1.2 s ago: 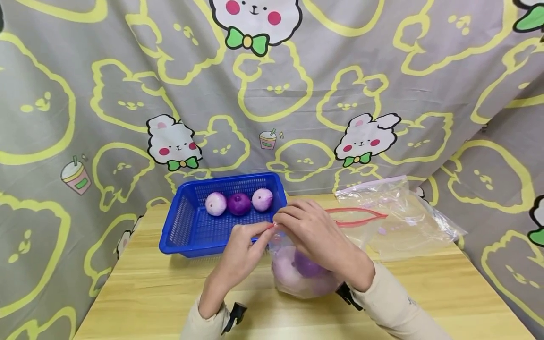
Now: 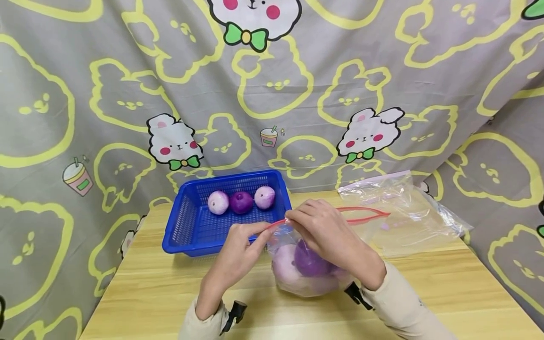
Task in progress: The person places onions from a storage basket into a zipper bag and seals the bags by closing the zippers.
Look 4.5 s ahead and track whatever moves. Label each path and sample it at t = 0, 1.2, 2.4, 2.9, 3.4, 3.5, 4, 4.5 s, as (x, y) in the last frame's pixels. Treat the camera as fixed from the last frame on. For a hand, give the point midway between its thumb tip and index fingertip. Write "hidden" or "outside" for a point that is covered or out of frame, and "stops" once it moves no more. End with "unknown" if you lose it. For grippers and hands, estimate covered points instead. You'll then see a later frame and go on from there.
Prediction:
red-zipper bag of onions: (309, 261) (310, 254) (308, 250) stops
right hand: (287, 223) (299, 220) (307, 213) (312, 212) (317, 210) (318, 210) (326, 208) (334, 206)

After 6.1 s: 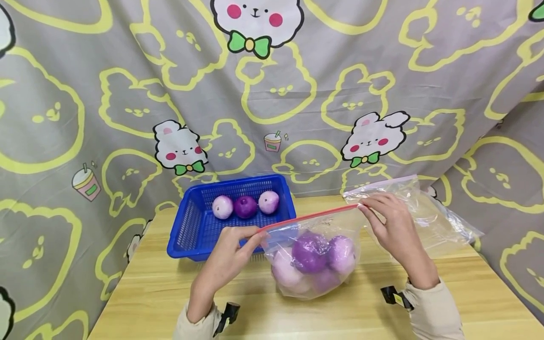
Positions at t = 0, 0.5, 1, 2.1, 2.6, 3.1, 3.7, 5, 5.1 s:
red-zipper bag of onions: (312, 253) (314, 251) (318, 246) (334, 208) (327, 193) (324, 189) stops
clear pink-zipper bag: (423, 214) (423, 214) (423, 214) (423, 214) (446, 214) (442, 233) (371, 213) (284, 255) (281, 253)
left hand: (267, 240) (267, 239) (271, 233) (318, 220) (310, 205) (302, 226) (283, 220) (273, 251) (259, 248)
right hand: (362, 208) (374, 204) (375, 199) (387, 239) (399, 242) (425, 236) (405, 236) (310, 255) (320, 251)

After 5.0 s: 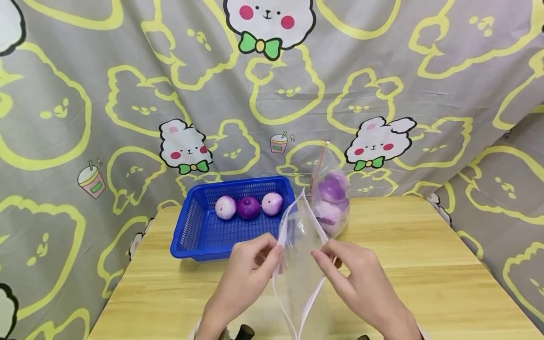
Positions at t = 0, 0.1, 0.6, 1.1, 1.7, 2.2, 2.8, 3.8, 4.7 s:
clear pink-zipper bag: (301, 266) (296, 262) (288, 254) (272, 248) (292, 264) (284, 272) (259, 271) (276, 273) (260, 279)
left hand: (281, 257) (267, 254) (276, 262) (266, 257) (265, 261) (270, 278) (276, 291) (273, 274) (259, 263)
right hand: (319, 262) (329, 259) (325, 260) (331, 255) (355, 255) (332, 262) (322, 258) (333, 249) (336, 264)

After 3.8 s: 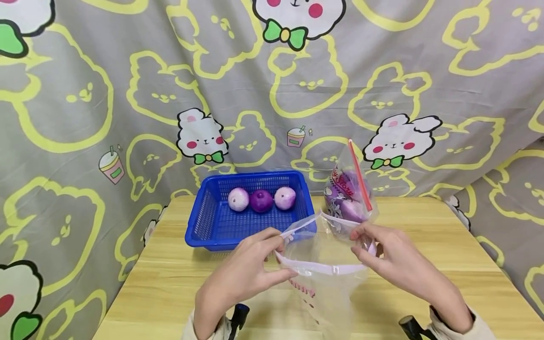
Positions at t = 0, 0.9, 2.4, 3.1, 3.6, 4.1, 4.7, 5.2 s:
clear pink-zipper bag: (326, 270) (315, 271) (354, 254) (377, 244) (352, 246) (352, 257) (355, 255) (358, 251)
left hand: (291, 268) (277, 257) (332, 317) (351, 279) (325, 304) (325, 291) (348, 294) (344, 280)
right hand: (353, 247) (356, 262) (363, 216) (393, 211) (357, 208) (355, 229) (368, 228) (365, 228)

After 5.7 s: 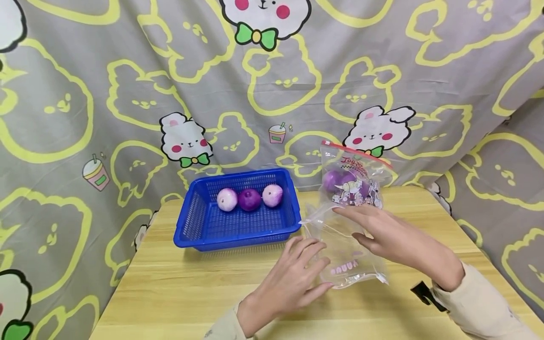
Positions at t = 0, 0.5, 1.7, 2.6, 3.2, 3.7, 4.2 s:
left hand: (330, 275) (291, 227) (281, 191) (278, 185) (279, 198) stops
right hand: (346, 224) (352, 223) (357, 224) (355, 225) (352, 228) stops

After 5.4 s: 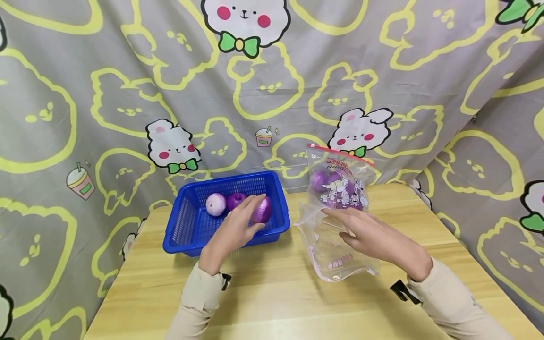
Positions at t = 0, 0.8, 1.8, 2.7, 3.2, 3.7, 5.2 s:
pale purple onion: (261, 210) (258, 216) (274, 221) (321, 250) (322, 251) (327, 228) (327, 228)
left hand: (265, 211) (262, 218) (278, 226) (324, 257) (324, 260) (322, 264) (273, 247)

